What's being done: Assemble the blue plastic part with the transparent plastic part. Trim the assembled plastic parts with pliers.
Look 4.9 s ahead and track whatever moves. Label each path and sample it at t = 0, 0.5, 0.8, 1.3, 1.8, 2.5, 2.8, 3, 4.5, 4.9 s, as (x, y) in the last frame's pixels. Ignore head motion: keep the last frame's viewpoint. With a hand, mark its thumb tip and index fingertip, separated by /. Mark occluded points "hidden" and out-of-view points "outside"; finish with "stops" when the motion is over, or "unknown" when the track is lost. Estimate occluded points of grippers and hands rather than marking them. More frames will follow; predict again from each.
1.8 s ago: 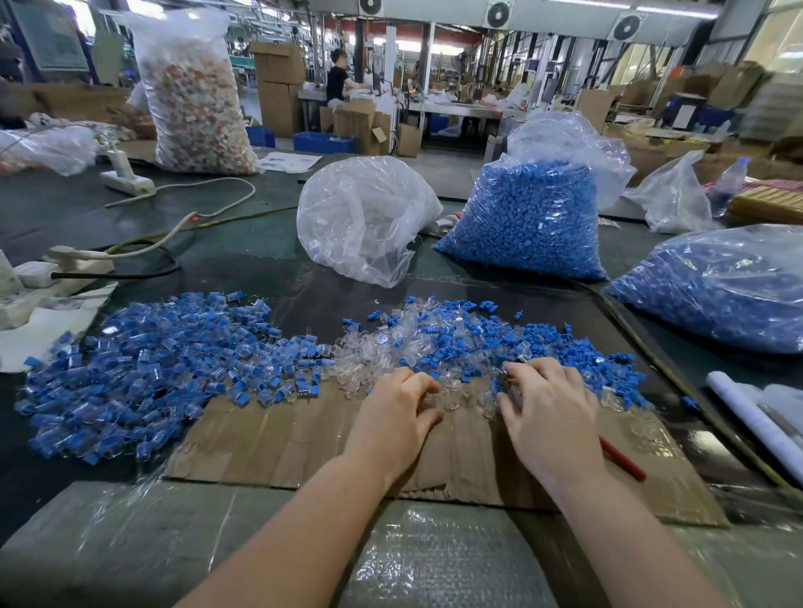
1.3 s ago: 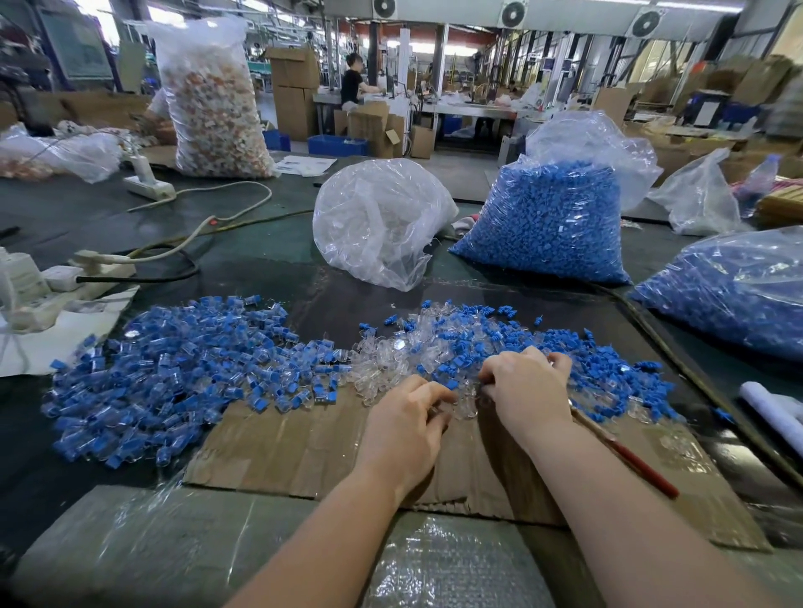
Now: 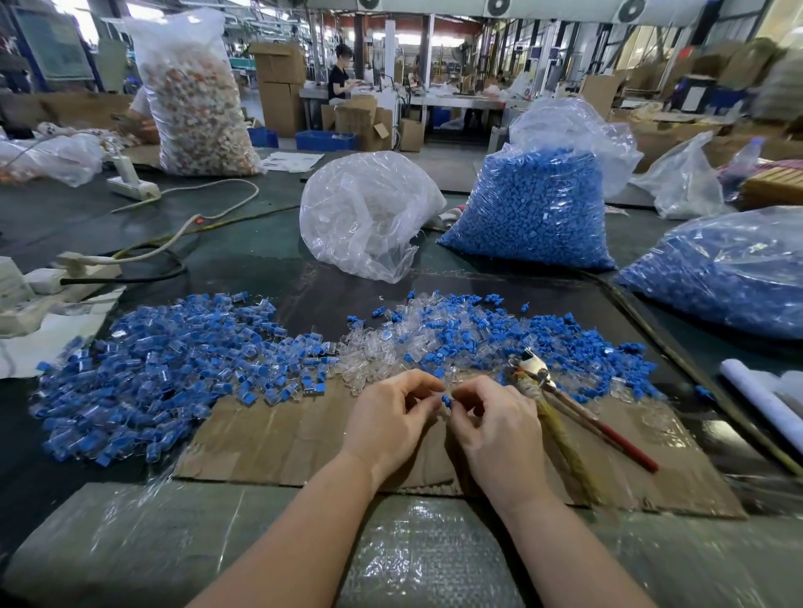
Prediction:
pliers with red and yellow handles: (567, 416) (567, 416) (567, 416) (567, 416) (542, 402) (473, 422) (474, 420) (469, 422) (548, 401) (548, 407)
small blue plastic part: (447, 400) (442, 396) (443, 399) (438, 390) (431, 377) (427, 369) (427, 368) (425, 369) hidden hidden
small transparent plastic part: (438, 396) (435, 392) (437, 395) (433, 385) (426, 373) (420, 368) (421, 367) (420, 368) hidden hidden
left hand: (439, 397)/(448, 387) (434, 395)/(443, 387) (434, 396)/(445, 390) (435, 390)/(436, 384) (427, 377)/(427, 372) (422, 371)/(423, 367) (421, 372)/(422, 368) (421, 374)/(423, 369) (285, 334)/(292, 325) (376, 361)/(373, 354)
right hand: (447, 403)/(449, 402) (449, 401)/(443, 385) (440, 405)/(435, 386) (478, 382)/(493, 355) (527, 400)/(556, 397) (470, 436)/(485, 435) (479, 436)/(477, 434) (475, 434)/(474, 433) (542, 406)/(551, 388) (524, 403)/(557, 372)

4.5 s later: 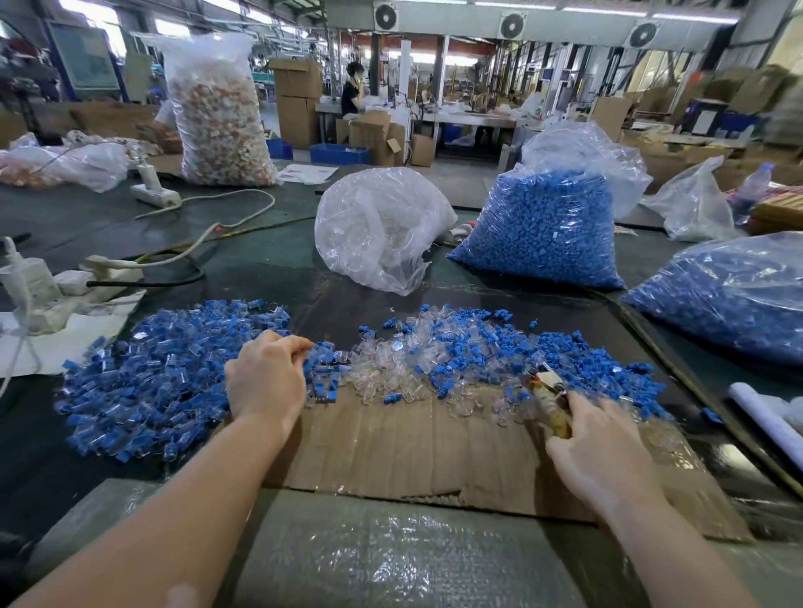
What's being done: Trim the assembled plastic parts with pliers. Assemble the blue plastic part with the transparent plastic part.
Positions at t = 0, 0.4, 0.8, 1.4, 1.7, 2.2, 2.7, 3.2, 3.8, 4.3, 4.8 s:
pliers with red and yellow handles: (557, 416) (557, 422) (587, 438) (587, 438) (587, 438) (587, 438) (587, 438) (587, 438) (587, 438) (566, 430) (486, 412)
small blue plastic part: hidden hidden hidden (471, 402) (474, 400) (467, 401) (460, 408) (459, 411) (458, 409) (448, 388) (437, 379)
small transparent plastic part: hidden hidden hidden (456, 399) (458, 406) (449, 399) (452, 402) (454, 403) (452, 404) (442, 384) (431, 378)
left hand: (300, 342)/(306, 333) (387, 372)/(384, 365) (426, 381)/(425, 374) (464, 397)/(466, 379) (468, 400)/(469, 384) (450, 402)/(454, 393) (447, 404)/(455, 396) (452, 404)/(458, 398) (455, 408)/(458, 402) (441, 394)/(441, 387) (432, 385)/(432, 376)
right hand: (549, 422)/(559, 405) (532, 418)/(565, 389) (499, 405)/(499, 380) (479, 400)/(475, 399) (485, 402)/(477, 396) (475, 405)/(476, 409) (463, 416)/(472, 429) (455, 418)/(460, 405) (456, 418)/(458, 397) (546, 431)/(587, 425) (480, 404)/(498, 436)

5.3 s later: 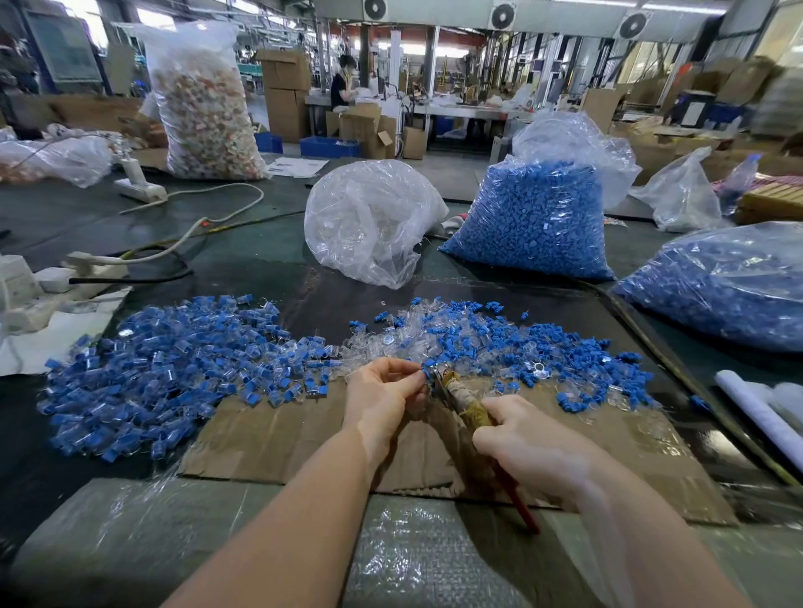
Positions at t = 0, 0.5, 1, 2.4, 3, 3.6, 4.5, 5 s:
pliers with red and yellow handles: (476, 419) (474, 422) (471, 419) (581, 421) stops
left hand: (422, 377)/(422, 370) (422, 380)/(424, 373) (423, 380)/(424, 373) (306, 353)/(313, 344) (445, 376)/(437, 361) (452, 388)/(462, 372) (454, 392)/(454, 389) (445, 400)/(455, 392)
right hand: (473, 431)/(477, 440) (468, 427)/(475, 439) (459, 419)/(458, 423) (498, 394)/(500, 370) (474, 417)/(467, 405) (472, 403)/(465, 393) (477, 410)/(471, 394) (478, 409)/(472, 398)

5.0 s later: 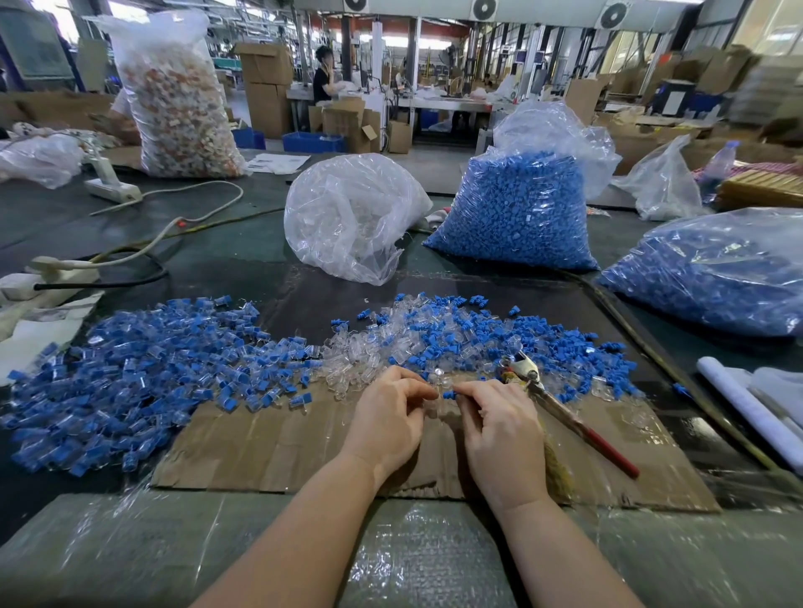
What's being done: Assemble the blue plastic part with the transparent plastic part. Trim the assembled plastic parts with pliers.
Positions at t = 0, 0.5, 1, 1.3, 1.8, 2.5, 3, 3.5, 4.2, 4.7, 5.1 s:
pliers with red and yellow handles: (555, 416) (555, 416) (555, 416) (555, 416) (555, 416) (555, 416) (520, 398) (445, 414) (448, 415) (450, 412) (535, 404)
small blue plastic part: (448, 394) (448, 394) (447, 393) (442, 399) (440, 401) (436, 397) (429, 379) (419, 374) stops
small transparent plastic part: (437, 392) (431, 395) (434, 393) (434, 396) (434, 396) (431, 392) (424, 375) (414, 370) stops
left hand: (428, 398)/(439, 389) (420, 396)/(432, 384) (430, 400)/(437, 384) (433, 398)/(437, 395) (433, 395)/(440, 391) (433, 395)/(432, 392) (425, 382)/(425, 379) (418, 376)/(417, 371) (413, 376)/(414, 374) (412, 374)/(413, 371) (416, 376)/(420, 371)
right hand: (462, 405)/(455, 394) (460, 402)/(454, 393) (454, 401)/(454, 404) (446, 409)/(456, 418) (436, 411)/(435, 389) (472, 390)/(491, 360) (512, 399)/(542, 396) (456, 419)/(478, 430) (460, 429)/(463, 438) (435, 426)/(438, 429) (520, 404)/(555, 372)

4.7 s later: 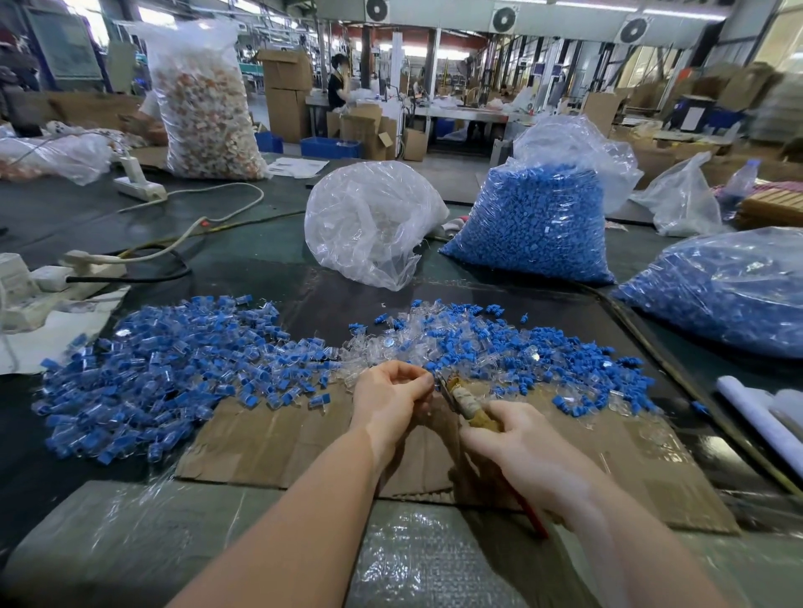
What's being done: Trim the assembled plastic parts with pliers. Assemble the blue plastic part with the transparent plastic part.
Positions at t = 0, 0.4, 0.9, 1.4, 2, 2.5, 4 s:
pliers with red and yellow handles: (478, 419) (556, 416) (558, 412) (583, 428) stops
left hand: (430, 380)/(432, 378) (434, 382)/(438, 378) (348, 343)/(353, 338) (343, 353)/(347, 342) (391, 377)/(398, 370) (409, 393)/(413, 385) (433, 386)/(440, 382)
right hand: (454, 433)/(456, 436) (538, 415)/(573, 385) (534, 411)/(571, 389) (490, 390)/(495, 364) (447, 374)/(436, 373) (457, 383)/(438, 381) (468, 418)/(460, 407)

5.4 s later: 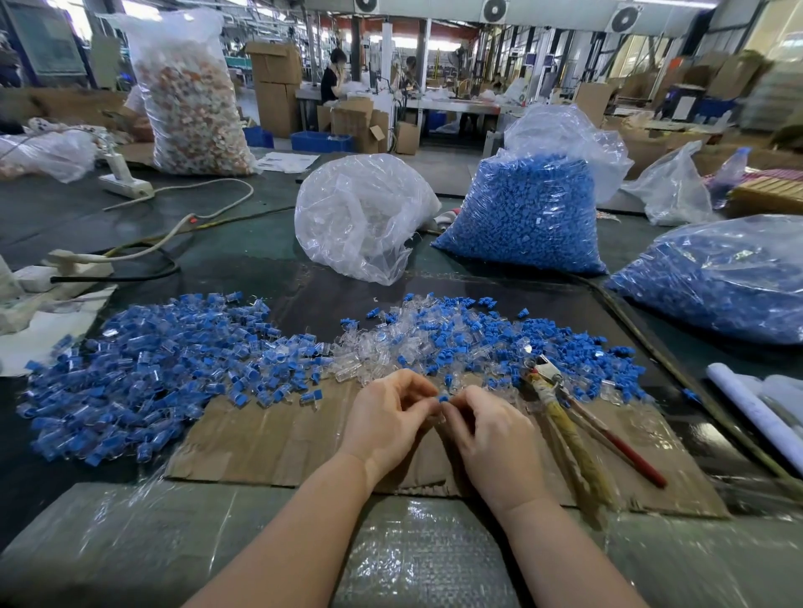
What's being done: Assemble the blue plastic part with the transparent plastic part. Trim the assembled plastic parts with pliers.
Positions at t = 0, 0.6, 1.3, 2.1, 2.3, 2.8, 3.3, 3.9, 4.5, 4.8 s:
pliers with red and yellow handles: (572, 420) (572, 420) (551, 403) (469, 412) (467, 412) (462, 413) (475, 404) (539, 402) (558, 410) (558, 410)
small blue plastic part: (444, 397) (441, 401) (436, 392) (425, 370) (424, 369) (419, 370) (417, 367) hidden hidden hidden
small transparent plastic part: (437, 397) (434, 396) (431, 387) (419, 368) (417, 368) (414, 367) (412, 364) hidden hidden hidden
left hand: (436, 400)/(441, 394) (434, 397)/(439, 393) (431, 392)/(430, 388) (418, 374)/(418, 370) (418, 371)/(418, 370) (414, 371)/(416, 370) (412, 370)/(411, 369) (302, 342)/(303, 327) (411, 371)/(408, 364) (434, 378)/(437, 359)
right hand: (439, 401)/(450, 414) (429, 408)/(435, 392) (522, 408)/(570, 402) (454, 421)/(471, 435) (465, 432)/(475, 433) (458, 422)/(466, 428) (453, 422)/(454, 397) (517, 400)/(548, 372) (450, 370)/(454, 360) (448, 362)/(452, 371)

